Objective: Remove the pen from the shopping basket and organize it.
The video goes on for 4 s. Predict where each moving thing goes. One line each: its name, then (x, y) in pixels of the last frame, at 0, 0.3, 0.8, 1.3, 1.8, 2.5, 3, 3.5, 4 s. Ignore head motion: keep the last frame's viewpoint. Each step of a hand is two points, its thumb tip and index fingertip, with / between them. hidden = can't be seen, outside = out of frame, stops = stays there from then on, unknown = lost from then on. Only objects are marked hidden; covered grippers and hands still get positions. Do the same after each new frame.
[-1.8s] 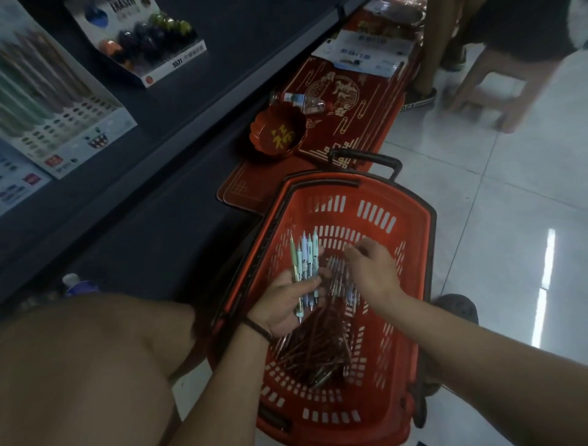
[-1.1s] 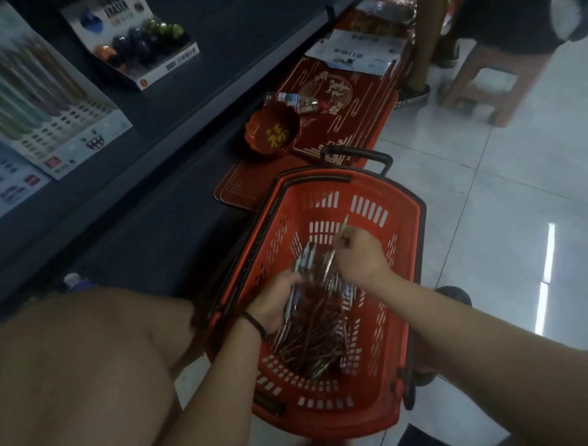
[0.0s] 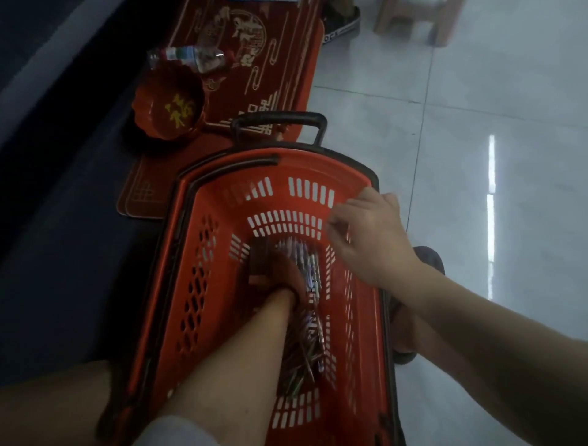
red shopping basket: (271, 299) (266, 292) (265, 310) (264, 305) (265, 305) (265, 319) (255, 352) stops
bunch of blue and green pens: hidden hidden hidden hidden hidden hidden (238, 328) (208, 322) (177, 319)
pair of pink pens: hidden hidden hidden hidden hidden hidden (274, 388) (263, 348) (290, 327)
left hand: (285, 263)/(275, 254) (300, 255)/(282, 233) (298, 324)/(286, 311) (304, 328)/(268, 322) (290, 315)/(272, 308) (281, 325)/(277, 315) (257, 318)/(270, 301) (218, 306)/(222, 275) (183, 293)/(180, 283)
right hand: (329, 222)/(332, 232) (326, 219)/(330, 229) (326, 220)/(329, 229) (325, 219)/(327, 229) (324, 219)/(328, 230) (323, 222)/(326, 229) (303, 258)/(302, 266) (254, 383)/(272, 388) (279, 351)/(288, 357)

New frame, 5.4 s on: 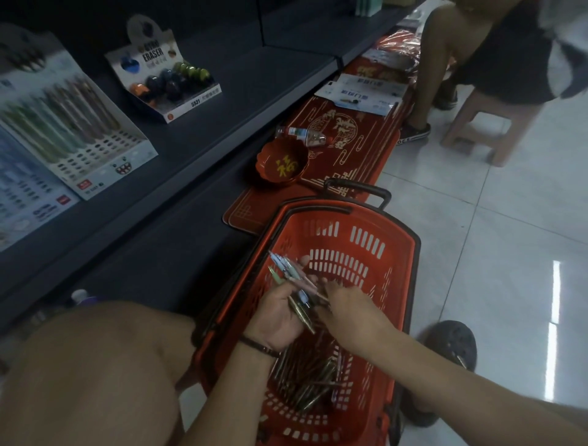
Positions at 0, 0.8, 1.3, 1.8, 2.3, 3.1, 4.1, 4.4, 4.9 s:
bunch of blue and green pens: (294, 285) (287, 272) (288, 272) (296, 286) (298, 287) (300, 271) (296, 261) (276, 257) (285, 257)
pair of pink pens: (308, 280) (306, 276) (326, 265) (354, 260) (350, 262) (362, 246) (319, 257) (319, 254) (300, 334)
left hand: (308, 278)/(314, 260) (319, 284)/(318, 283) (265, 258)/(310, 269) (295, 271)/(314, 275) (292, 269)/(304, 283) (303, 257)/(322, 255) (312, 262)/(319, 256) (290, 258)/(293, 254) (290, 262)/(296, 254)
right hand: (318, 301)/(324, 294) (312, 313)/(300, 303) (325, 290)/(313, 280) (340, 277)/(340, 278) (341, 274)/(336, 277) (353, 265)/(354, 269) (312, 274)/(307, 259) (322, 271)/(318, 281) (294, 349)/(297, 348)

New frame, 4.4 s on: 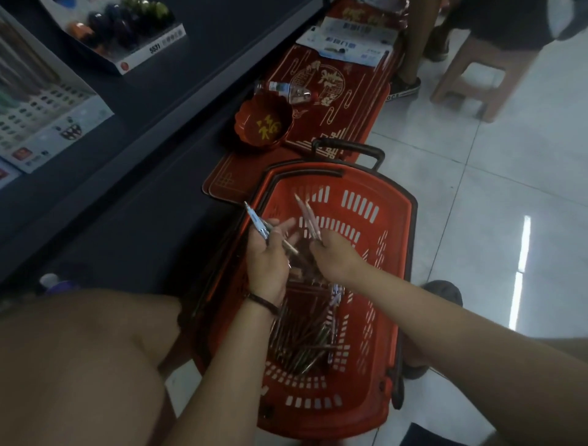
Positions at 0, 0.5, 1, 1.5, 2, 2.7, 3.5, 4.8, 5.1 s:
red shopping basket: (312, 294) (312, 294) (312, 294) (312, 294) (308, 280) (309, 275) (305, 272) stops
bunch of blue and green pens: (265, 230) (275, 229) (295, 253) (281, 246) hidden hidden hidden hidden hidden
pair of pink pens: (311, 223) (293, 305) (296, 306) (299, 308) hidden hidden hidden hidden hidden
left hand: (280, 230)/(283, 225) (280, 233)/(286, 225) (306, 251)/(318, 242) (286, 254)/(297, 250) (305, 272)/(304, 272) (337, 294)/(330, 299) (329, 276)/(321, 274) (337, 294)/(331, 302) (327, 259)/(323, 262)
right hand: (316, 242)/(311, 252) (288, 321)/(291, 319) (294, 307)/(293, 307) (303, 330)/(304, 330) (389, 223)/(391, 228) (378, 232)/(382, 245) (380, 231)/(381, 243) (379, 228)/(379, 239) (379, 227)/(377, 239)

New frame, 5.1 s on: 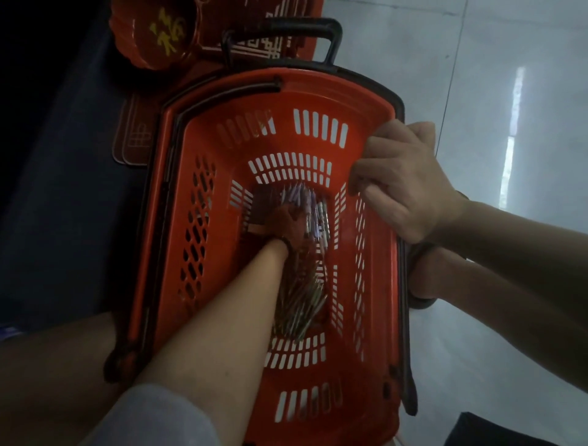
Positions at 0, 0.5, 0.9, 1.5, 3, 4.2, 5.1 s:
left hand: (303, 209)/(299, 212) (276, 262)/(276, 254) (288, 274)/(280, 276) (311, 250)/(284, 256) (315, 340)/(298, 315) (273, 302)/(258, 295) (277, 276)/(269, 277)
right hand: (358, 171)/(360, 184) (359, 172)/(361, 185) (359, 172)/(360, 186) (358, 172)/(359, 186) (354, 173)/(357, 186) (350, 174)/(353, 188) (351, 218)/(378, 218)

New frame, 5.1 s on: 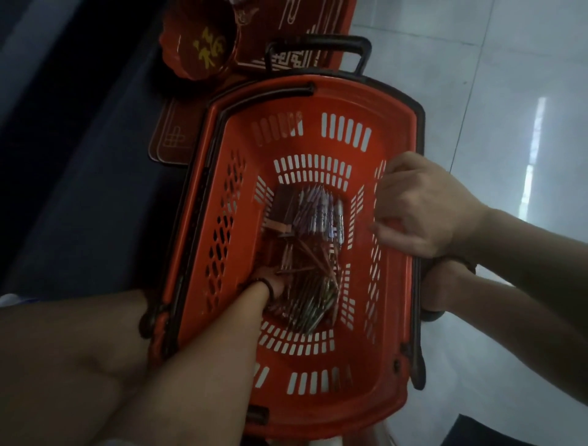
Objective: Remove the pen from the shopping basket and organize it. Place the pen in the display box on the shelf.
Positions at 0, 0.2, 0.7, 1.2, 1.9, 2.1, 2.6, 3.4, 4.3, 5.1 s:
red shopping basket: (294, 246) (302, 224) (299, 209) (218, 111) (218, 111) (218, 111) (218, 111) (218, 111) (218, 111) hidden
green pen: hidden hidden (291, 214) outside hidden hidden outside outside outside outside
pink pen: hidden hidden (282, 220) outside hidden hidden outside outside outside outside
pink pen: hidden hidden (276, 221) outside hidden hidden outside outside outside outside
left hand: (290, 275)/(282, 276) (296, 269)/(290, 268) (282, 239)/(291, 233) (68, 189)/(74, 146) unknown
right hand: (367, 218)/(392, 221) (375, 197)/(399, 200) (371, 202)/(388, 199) (16, 198)/(82, 198) unknown

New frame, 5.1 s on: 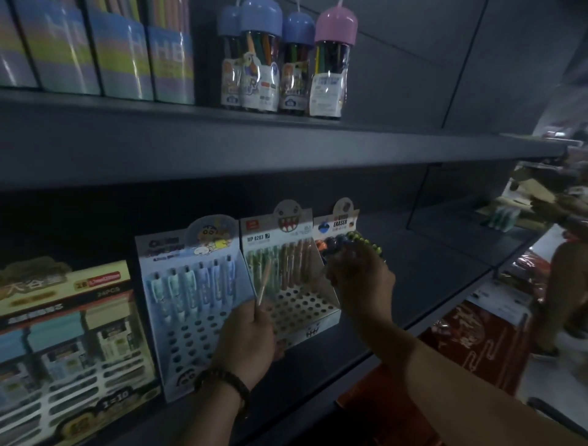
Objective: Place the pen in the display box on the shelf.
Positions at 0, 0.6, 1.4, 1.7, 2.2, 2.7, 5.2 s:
pink pen: (326, 271) (312, 262) (310, 264) (310, 264) (310, 264) (310, 264) hidden
pink pen: (263, 287) (286, 296) (308, 285) (337, 274) (327, 254) (317, 260) hidden
left hand: (261, 301)/(277, 300) (268, 299)/(275, 307) (314, 288)/(309, 287) (312, 314)/(308, 300) (321, 333)/(306, 317) (321, 334)/(307, 320) outside
right hand: (340, 261)/(338, 253) (318, 251)/(310, 241) (319, 299)/(320, 292) (346, 256)/(341, 272) (329, 246)/(329, 226) (319, 251)/(311, 239) outside

